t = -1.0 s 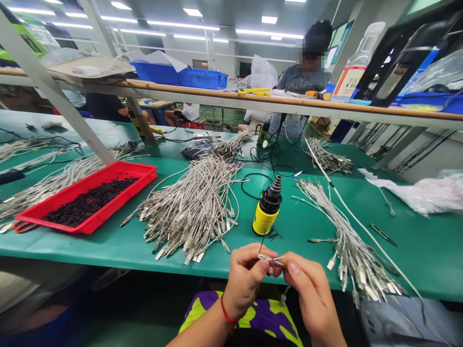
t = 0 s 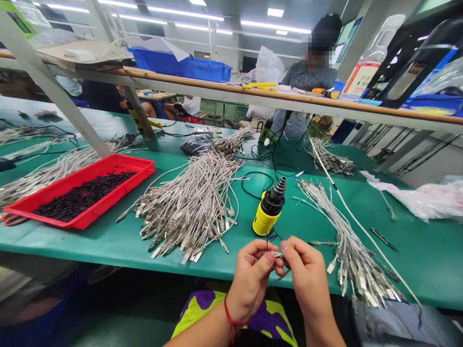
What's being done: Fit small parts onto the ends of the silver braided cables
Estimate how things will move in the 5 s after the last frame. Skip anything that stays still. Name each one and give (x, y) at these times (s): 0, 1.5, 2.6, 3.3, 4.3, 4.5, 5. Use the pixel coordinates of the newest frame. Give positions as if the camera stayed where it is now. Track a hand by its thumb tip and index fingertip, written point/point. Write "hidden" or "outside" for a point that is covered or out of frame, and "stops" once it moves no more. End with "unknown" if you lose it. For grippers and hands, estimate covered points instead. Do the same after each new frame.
silver braided cable: (281, 257) (302, 243) (300, 241) (298, 239) (296, 236) (296, 236) (311, 242)
left hand: (276, 254)/(277, 252) (296, 282)/(300, 287) (294, 278)/(299, 285) (294, 278)/(298, 285) (293, 276)/(298, 283) (293, 276)/(297, 283) (293, 280)/(299, 275)
right hand: (282, 244)/(281, 262) (300, 189)/(306, 211) (298, 185)/(310, 205) (298, 183)/(309, 202) (297, 178)/(306, 195) (297, 177)/(305, 193) (318, 176)/(315, 189)

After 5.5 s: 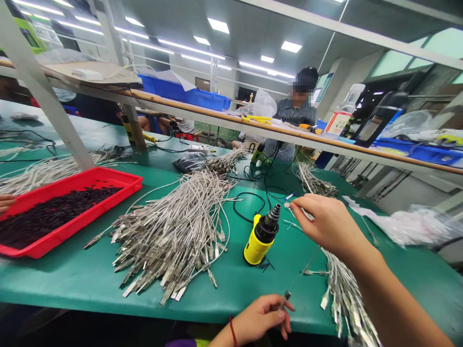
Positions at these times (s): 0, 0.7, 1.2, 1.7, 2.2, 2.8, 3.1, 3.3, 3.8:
silver braided cable: (307, 266) (307, 266) (307, 274) outside outside outside outside (271, 340) (268, 319)
left hand: (287, 316)/(294, 314) (287, 316)/(293, 316) (291, 321)/(295, 313) (280, 315)/(283, 311) (291, 334)/(286, 324) (282, 327)/(284, 324) (279, 321)/(280, 319) (276, 312)/(279, 319) (265, 289)/(271, 318)
right hand: (293, 206)/(296, 216) (294, 210)/(295, 217) (356, 260)/(353, 272) (294, 311)/(295, 338) (289, 319)/(286, 335) (293, 339)/(280, 338) (287, 337)/(275, 330) (284, 335)/(276, 328) (279, 340)/(269, 335)

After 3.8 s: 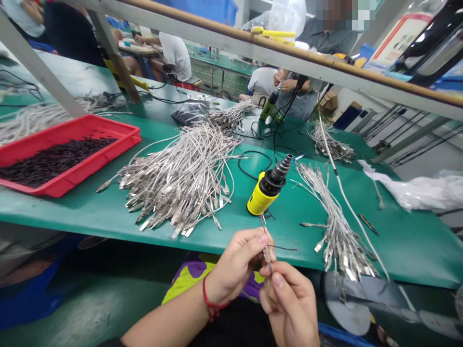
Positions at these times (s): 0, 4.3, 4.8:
silver braided cable: hidden (322, 248) (335, 250)
left hand: (267, 234)/(271, 258) (345, 213)/(346, 215) (338, 245)/(334, 256)

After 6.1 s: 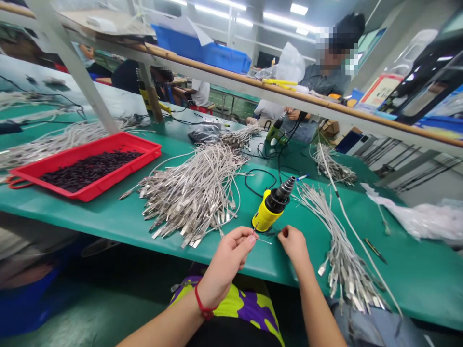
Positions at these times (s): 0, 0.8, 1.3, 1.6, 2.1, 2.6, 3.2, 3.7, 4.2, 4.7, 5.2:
silver braided cable: (253, 237) (243, 249) (245, 256) (243, 257) (244, 257) (247, 257) (248, 258) (252, 255) (251, 259) (245, 269) (240, 313)
thin black sleeve tube: hidden (273, 250) (277, 258) (275, 258) (277, 258) (278, 260) (268, 259) (267, 256) (264, 258) (251, 269) (245, 301)
left hand: (257, 236)/(256, 239) (262, 249)/(262, 247) (264, 257)/(262, 254) (263, 257)/(262, 253) (264, 256)/(263, 254) (266, 257)/(264, 255) (268, 258)/(264, 256) (270, 256)/(264, 255) (263, 255)/(260, 260) (249, 266)/(255, 270) (245, 324)/(239, 319)
right hand: (281, 234)/(283, 237) (271, 252)/(271, 250) (273, 260)/(275, 256) (270, 260)/(273, 256) (273, 260)/(274, 257) (273, 261)/(275, 257) (272, 262)/(275, 260) (274, 261)/(273, 259) (270, 265)/(271, 262) (260, 272)/(262, 271) (249, 315)/(254, 305)

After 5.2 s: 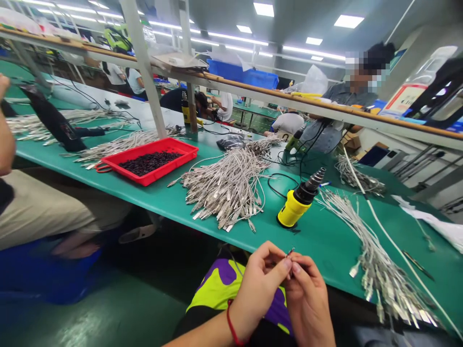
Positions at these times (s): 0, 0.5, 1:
silver braided cable: (287, 262) (294, 319) outside
thin black sleeve tube: (290, 254) (298, 297) hidden
left hand: (295, 263)/(287, 265) (299, 323)/(293, 309) outside/(311, 337)
right hand: (294, 265)/(296, 263) (304, 319)/(305, 307) outside/(310, 335)

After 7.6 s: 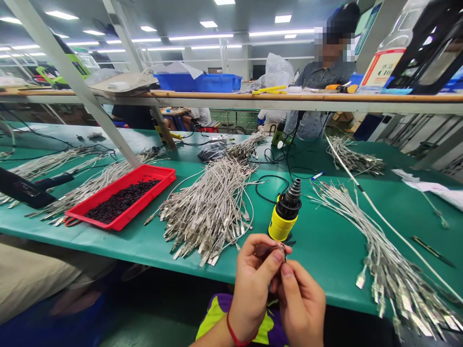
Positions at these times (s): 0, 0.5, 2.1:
left hand: (281, 252)/(272, 248) (282, 253)/(273, 249) (287, 250)/(272, 239)

